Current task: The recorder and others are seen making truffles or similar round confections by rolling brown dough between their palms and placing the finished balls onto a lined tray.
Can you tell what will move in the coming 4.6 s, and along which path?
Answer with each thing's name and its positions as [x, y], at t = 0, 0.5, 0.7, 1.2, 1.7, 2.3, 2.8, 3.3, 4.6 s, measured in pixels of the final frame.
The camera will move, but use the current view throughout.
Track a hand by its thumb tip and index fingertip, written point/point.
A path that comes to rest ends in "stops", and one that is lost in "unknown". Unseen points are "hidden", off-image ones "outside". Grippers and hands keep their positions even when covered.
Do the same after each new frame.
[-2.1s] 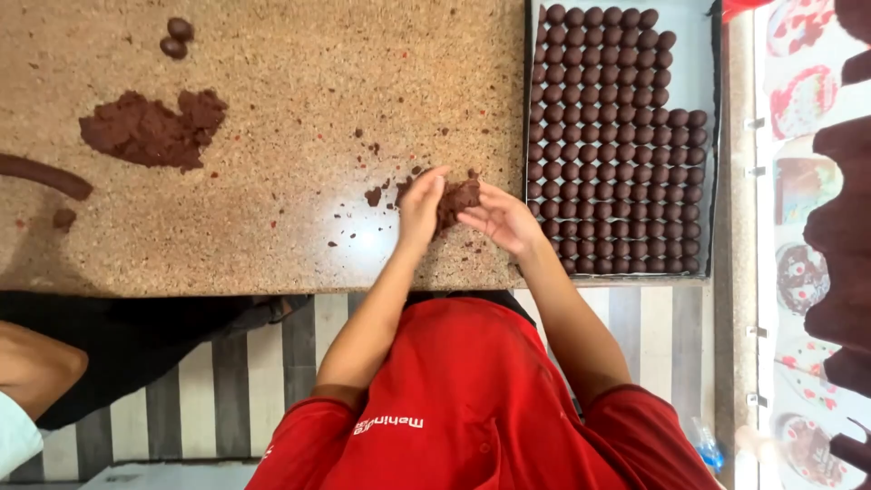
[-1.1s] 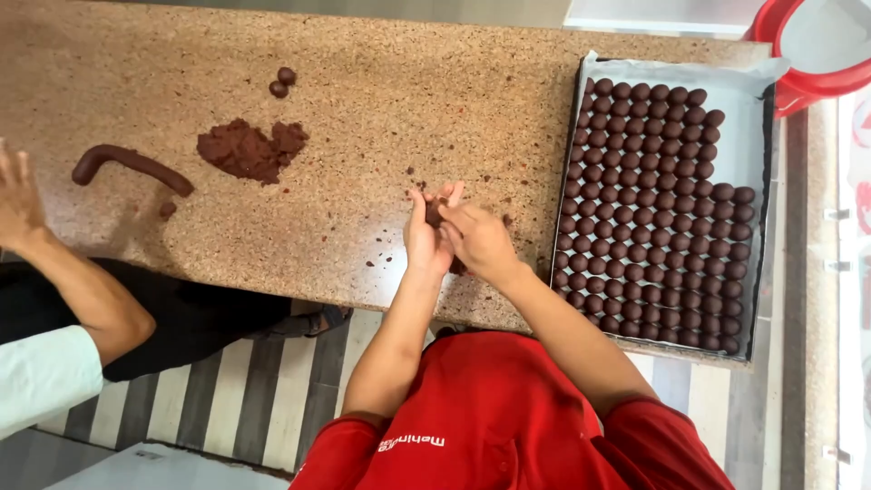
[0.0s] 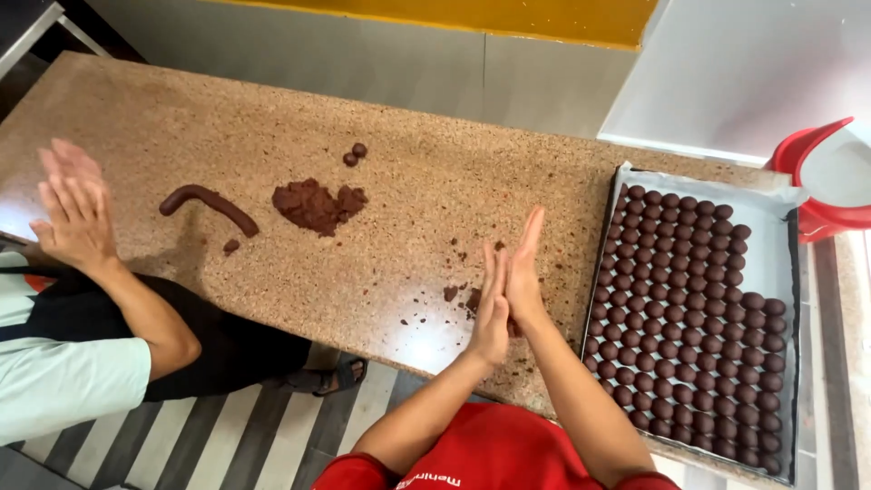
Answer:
brown dough ball: [506, 293] [511, 287] [495, 311] [497, 323] [509, 325] [538, 316] [538, 310] [560, 303] [622, 311]
left hand: [483, 280]/[481, 241] [491, 292]/[506, 246] [477, 279]/[479, 238] [478, 277]/[491, 231] [489, 290]/[486, 237] [501, 289]/[497, 227] [519, 287]/[506, 222] [524, 293]/[521, 229] [594, 294]/[585, 242]
right hand: [516, 255]/[534, 220] [528, 262]/[558, 214] [516, 298]/[520, 245] [512, 319]/[521, 255] [538, 284]/[543, 250] [569, 346]/[564, 256] [571, 317]/[563, 244] [598, 299]/[599, 225] [647, 332]/[633, 255]

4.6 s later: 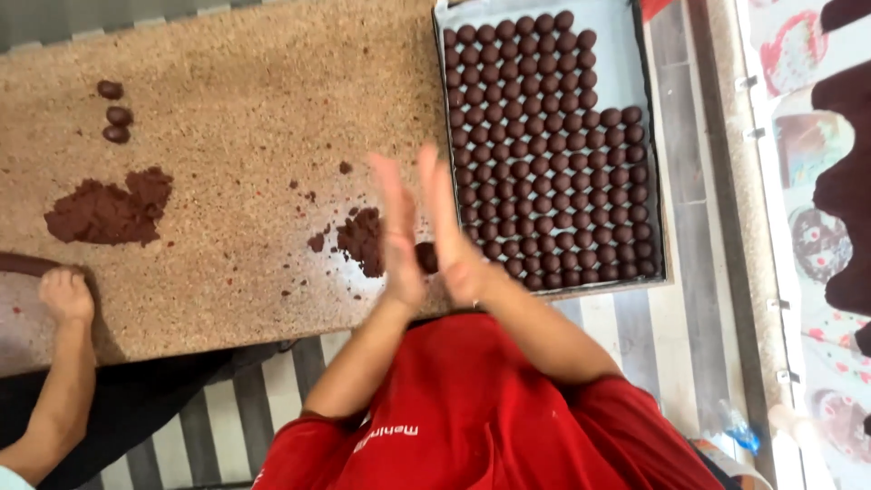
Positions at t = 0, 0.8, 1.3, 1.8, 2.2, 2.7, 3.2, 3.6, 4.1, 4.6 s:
brown dough ball: [427, 257] [514, 194] [603, 13] [582, 16] stops
brown dough ball: hidden hidden hidden hidden hidden hidden hidden [326, 234] [309, 240] [299, 248]
left hand: [393, 248]/[380, 169] [484, 179]/[464, 101] [343, 262]/[321, 248] [310, 317]/[293, 307] [362, 261]/[329, 247] [387, 262]/[352, 237] [352, 211]/[367, 221] [284, 221]/[315, 219] [265, 232]/[294, 231] [252, 239]/[283, 239]
right hand: [457, 273]/[428, 173] [551, 139]/[474, 135] [583, 22]/[592, 11] outside/[592, 6] [404, 225]/[379, 197] [389, 223]/[384, 212] [375, 236]/[370, 227] [334, 244]/[320, 223] [341, 232]/[325, 219] [319, 248]/[314, 244]

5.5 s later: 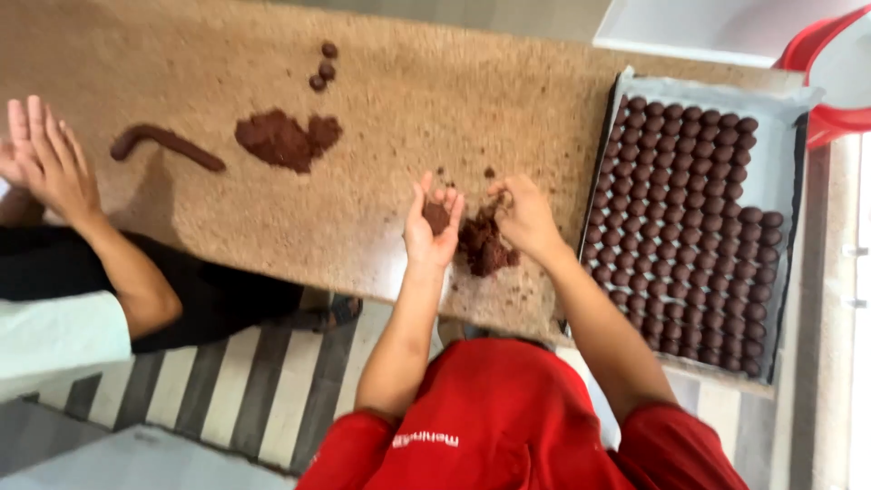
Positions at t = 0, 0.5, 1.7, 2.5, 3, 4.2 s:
brown dough ball: [435, 216] [469, 236] [478, 263] [488, 252] [507, 246] [540, 248]
left hand: [411, 194]/[427, 190] [440, 215]/[457, 166] [445, 219]/[459, 166] [448, 237]/[455, 174] [469, 260]/[472, 186] [487, 261]/[496, 188]
right hand: [502, 210]/[494, 192] [461, 184]/[496, 129] [473, 271]/[505, 201] [516, 256]/[523, 176] [530, 244]/[540, 147] [578, 222]/[556, 152]

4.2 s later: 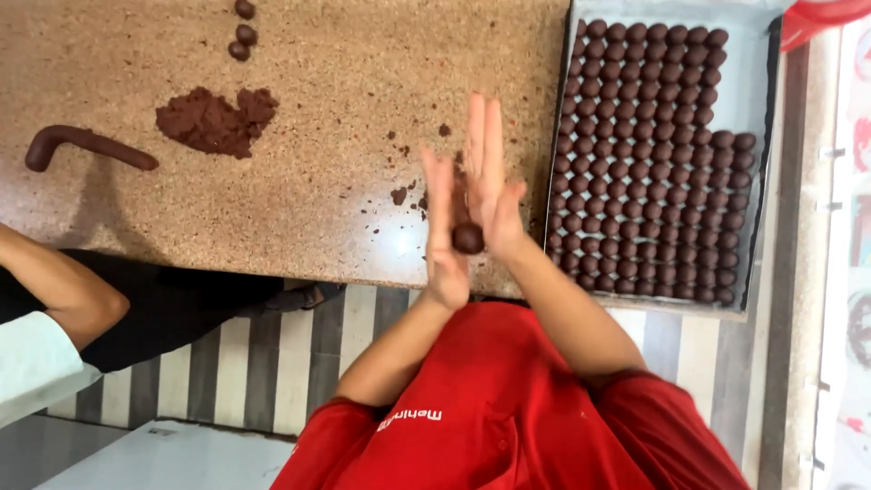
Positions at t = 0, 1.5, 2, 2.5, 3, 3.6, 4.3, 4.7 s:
brown dough ball: [468, 238] [718, 118] stops
brown dough ball: hidden hidden hidden [445, 175] [430, 180] [444, 222] [435, 252] [428, 252]
left hand: [425, 245]/[432, 153] [345, 252]/[330, 234] [464, 230]/[448, 195] [453, 151]/[466, 140] [429, 152]/[450, 164] [417, 187]/[423, 133] [396, 216]/[411, 146] [389, 234]/[403, 175]
right hand: [523, 186]/[495, 100] [725, 107]/[734, 103] [458, 191]/[448, 180] [457, 173]/[441, 165] [491, 124]/[490, 108] [455, 176]/[471, 100] [459, 243]/[479, 157] [413, 244]/[438, 154]

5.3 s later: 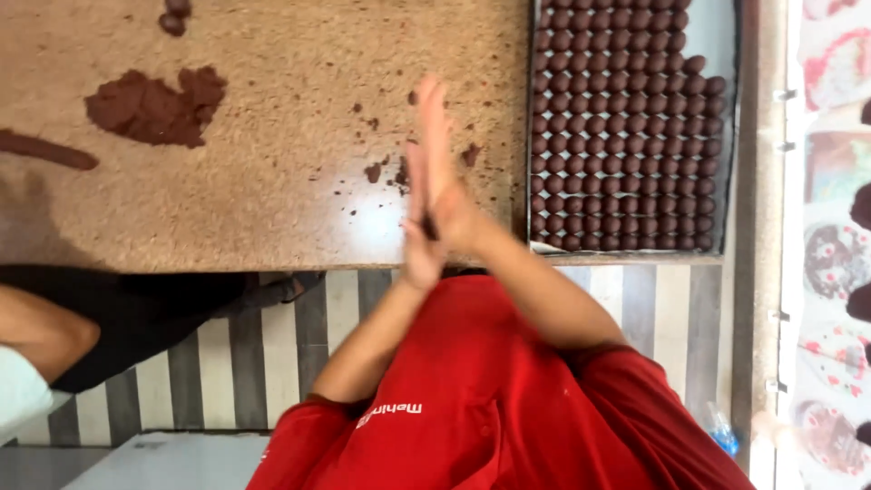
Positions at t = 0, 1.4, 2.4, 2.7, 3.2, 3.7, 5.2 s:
brown dough ball: [429, 226] [639, 84] [713, 68] [710, 69] stops
left hand: [389, 226]/[401, 156] [627, 110]/[632, 75] [683, 79]/[702, 72] [696, 88]/[714, 67] [354, 192]/[357, 189] [389, 216]/[385, 196] [379, 158]/[391, 158]
right hand: [446, 198]/[432, 102] [768, 284]/[747, 251] [764, 236]/[755, 213] [730, 211]/[730, 190] [489, 164]/[474, 136] [440, 211]/[436, 189] [391, 193]/[392, 186]

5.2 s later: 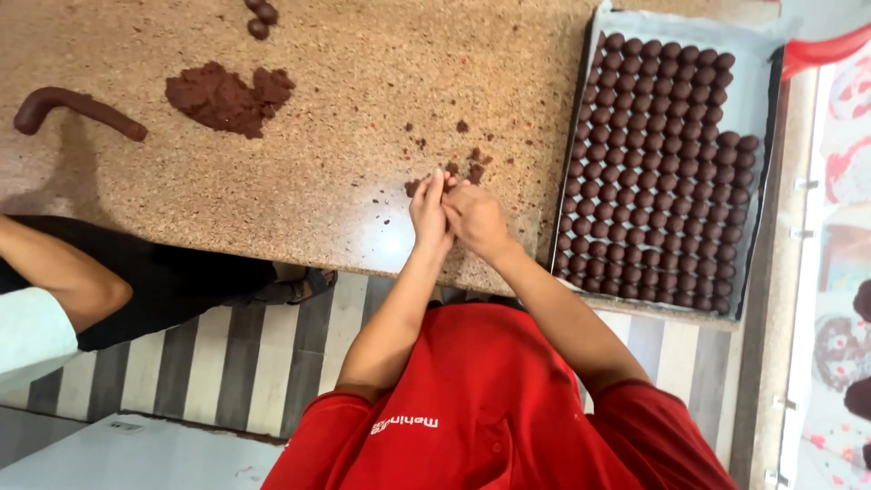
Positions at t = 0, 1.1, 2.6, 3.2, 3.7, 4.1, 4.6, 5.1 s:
brown dough ball: [445, 204] [415, 198] hidden hidden [432, 261] [507, 251] [637, 243] [708, 223]
left hand: [434, 173]/[445, 176] [397, 171]/[413, 162] [406, 184]/[422, 145] [418, 194]/[462, 150] [399, 193]/[435, 150] [485, 230]/[514, 177] [612, 225]/[618, 162] [677, 183]/[653, 108]
right hand: [443, 205]/[445, 199] [462, 168]/[460, 149] [426, 191]/[464, 124] [450, 223]/[484, 127] [428, 272]/[480, 181] [507, 253]/[567, 165] [675, 251]/[715, 152] [792, 239]/[773, 135]

